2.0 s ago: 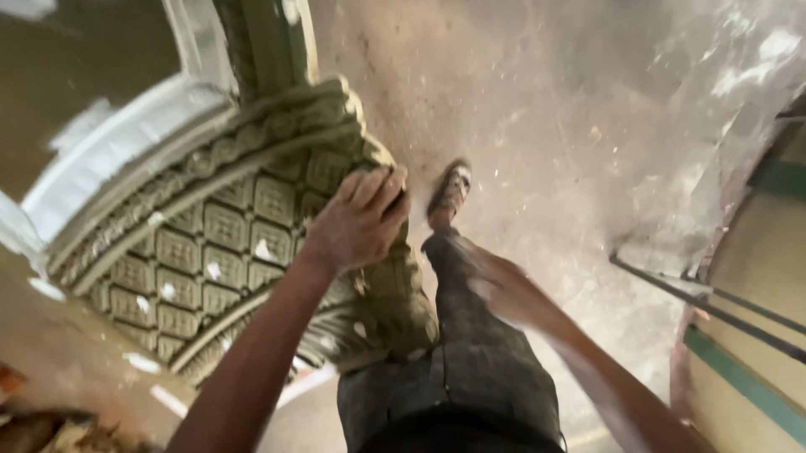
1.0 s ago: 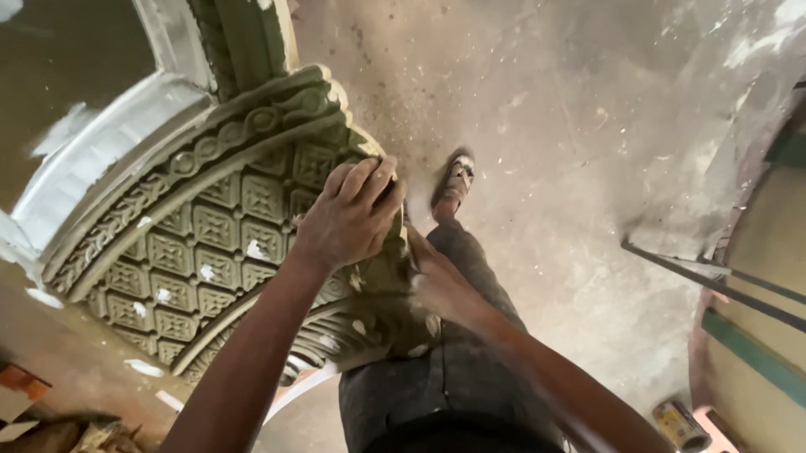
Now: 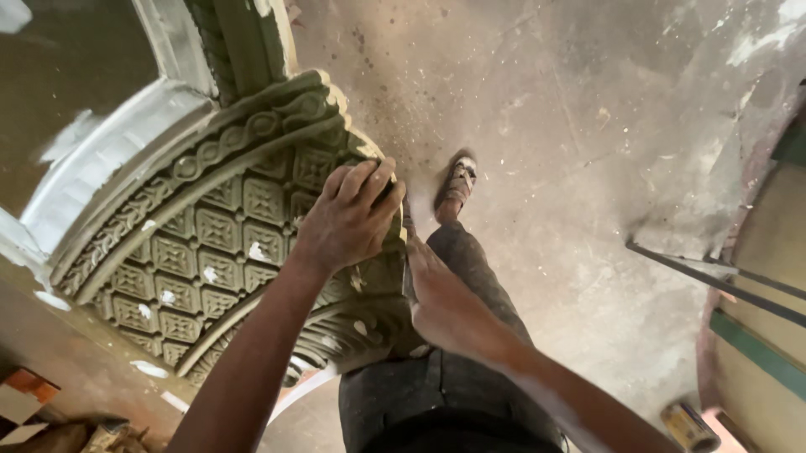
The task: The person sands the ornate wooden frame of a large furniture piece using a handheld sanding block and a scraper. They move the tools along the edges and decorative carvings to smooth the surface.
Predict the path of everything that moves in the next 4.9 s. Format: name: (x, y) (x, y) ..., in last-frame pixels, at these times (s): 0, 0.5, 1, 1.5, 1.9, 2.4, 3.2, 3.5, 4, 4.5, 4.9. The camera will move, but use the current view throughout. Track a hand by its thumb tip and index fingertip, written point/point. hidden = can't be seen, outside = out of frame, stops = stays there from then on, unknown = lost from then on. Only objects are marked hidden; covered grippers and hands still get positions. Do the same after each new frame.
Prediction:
folded gray sandpaper: (409, 245) (460, 222) (425, 242) (403, 218) (405, 268) (434, 249) (419, 242) (430, 233) (431, 233) (417, 235) (414, 235)
right hand: (423, 294)/(412, 236) (445, 244)/(448, 197) (413, 258)/(423, 225) (391, 254)/(406, 219) (413, 289)/(419, 249) (436, 291)/(443, 244) (427, 264)/(408, 216) (435, 253)/(421, 217) (432, 246)/(413, 209) (425, 241)/(422, 229) (426, 250)/(412, 229)

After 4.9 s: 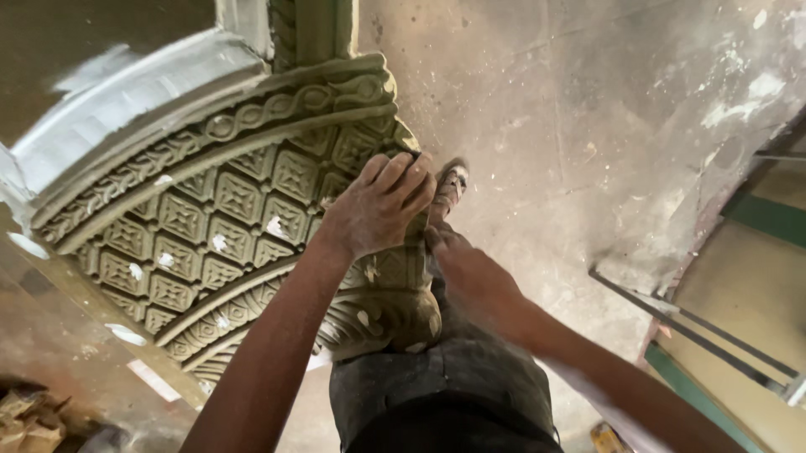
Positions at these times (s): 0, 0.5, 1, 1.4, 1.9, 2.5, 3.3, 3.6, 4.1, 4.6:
folded gray sandpaper: (435, 239) (434, 235) (433, 243) (434, 237) (454, 298) (431, 248) (438, 217) (434, 225) (436, 215) (437, 235)
left hand: (402, 207)/(430, 174) (404, 213)/(430, 177) (403, 208)/(427, 178) (405, 208)/(430, 178) (404, 204)/(426, 183) (404, 210)/(426, 184) (401, 182)/(414, 165) (390, 180)/(407, 153) (400, 180)/(413, 153) (398, 181)/(414, 154)
right hand: (445, 255)/(432, 233) (449, 257)/(435, 245) (446, 259)/(427, 234) (445, 255)/(429, 234) (475, 286)/(434, 258) (462, 278)/(434, 255) (424, 238)/(438, 204) (425, 242)/(433, 211) stops

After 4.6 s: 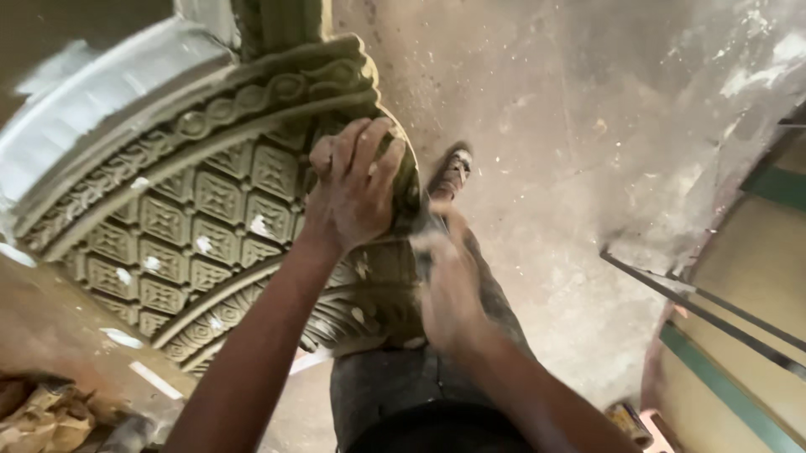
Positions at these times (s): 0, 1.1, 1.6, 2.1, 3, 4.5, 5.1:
folded gray sandpaper: (428, 233) (484, 257) (434, 217) (432, 214) (419, 155) (419, 181) (433, 240)
left hand: (383, 178)/(398, 149) (388, 179)/(404, 148) (381, 183)/(401, 150) (383, 183)/(400, 152) (376, 181)/(393, 146) (396, 194)/(405, 118) (402, 192)/(411, 120)
right hand: (418, 237)/(424, 207) (478, 284)/(477, 250) (431, 229)/(435, 207) (424, 238)/(436, 210) (411, 198)/(428, 132) (412, 202)/(402, 162) (426, 232)/(415, 187)

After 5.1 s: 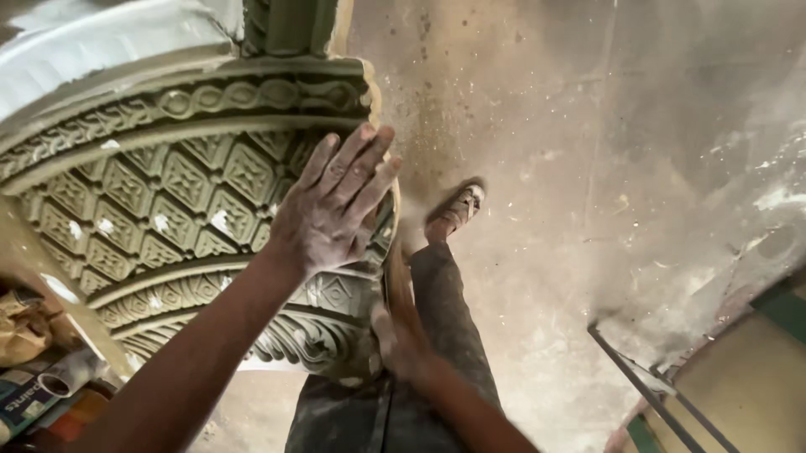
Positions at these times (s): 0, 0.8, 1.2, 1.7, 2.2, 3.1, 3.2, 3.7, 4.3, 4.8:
folded gray sandpaper: (387, 283) (395, 241) (395, 200) (389, 178) (394, 196) (370, 151) (373, 144) (376, 149) (384, 165) (371, 167)
left hand: (373, 221)/(394, 154) (372, 209)/(395, 161) (371, 205)/(387, 155) (377, 229)/(377, 146) (354, 174)/(337, 114) (340, 156)/(348, 95) (329, 152)/(346, 96) (325, 139)/(345, 86) (325, 151)/(347, 96) (326, 145)/(352, 96)
right hand: (380, 273)/(385, 222) (398, 220)/(387, 186) (388, 235)/(399, 180) (389, 216)/(397, 165) (383, 245)/(404, 171) (344, 229)/(373, 106) (338, 199)/(375, 99) (390, 180)/(377, 119) (405, 192)/(394, 138) (398, 199)/(392, 130)

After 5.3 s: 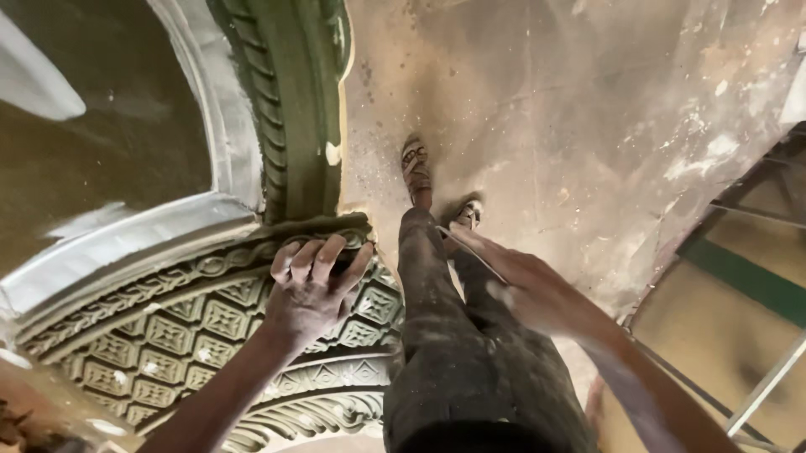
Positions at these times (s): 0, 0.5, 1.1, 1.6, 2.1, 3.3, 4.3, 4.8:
folded gray sandpaper: (472, 255) (385, 267) (387, 260) (382, 264) (402, 249) (392, 247) (429, 265) (456, 245)
left hand: (352, 276)/(370, 248) (350, 277)/(370, 248) (350, 279)/(369, 248) (352, 278)/(370, 247) (356, 269)/(360, 241) (345, 241)/(356, 191) (355, 234)/(359, 190) (356, 234)/(360, 192)
right hand: (467, 294)/(440, 239) (382, 298)/(388, 246) (386, 290)/(389, 240) (403, 291)/(390, 257) (414, 250)/(410, 225) (396, 245)/(387, 242) (435, 304)/(428, 274) (451, 274)/(451, 243)

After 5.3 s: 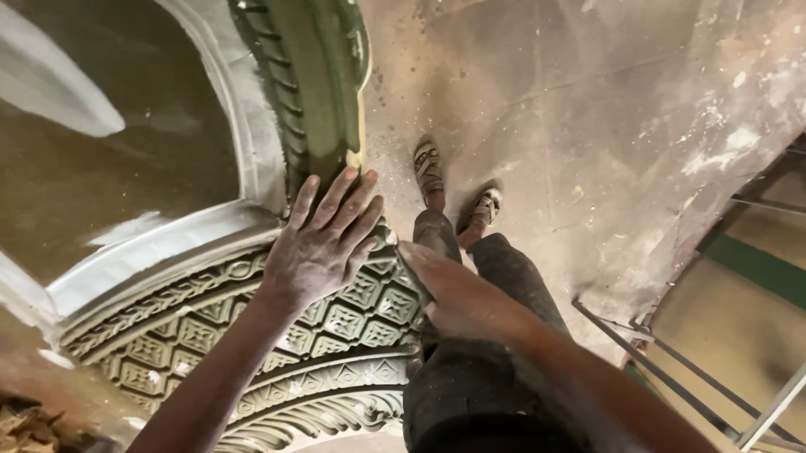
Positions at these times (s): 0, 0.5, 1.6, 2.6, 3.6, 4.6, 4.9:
folded gray sandpaper: (411, 271) (413, 236) (404, 268) (399, 263) (418, 235) (407, 235) (404, 234)
right hand: (426, 291)/(404, 239) (412, 271)/(406, 248) (424, 279)/(406, 247) (416, 276)/(405, 256) (403, 255)/(402, 211) (389, 241)/(400, 212) (388, 251)/(399, 209)

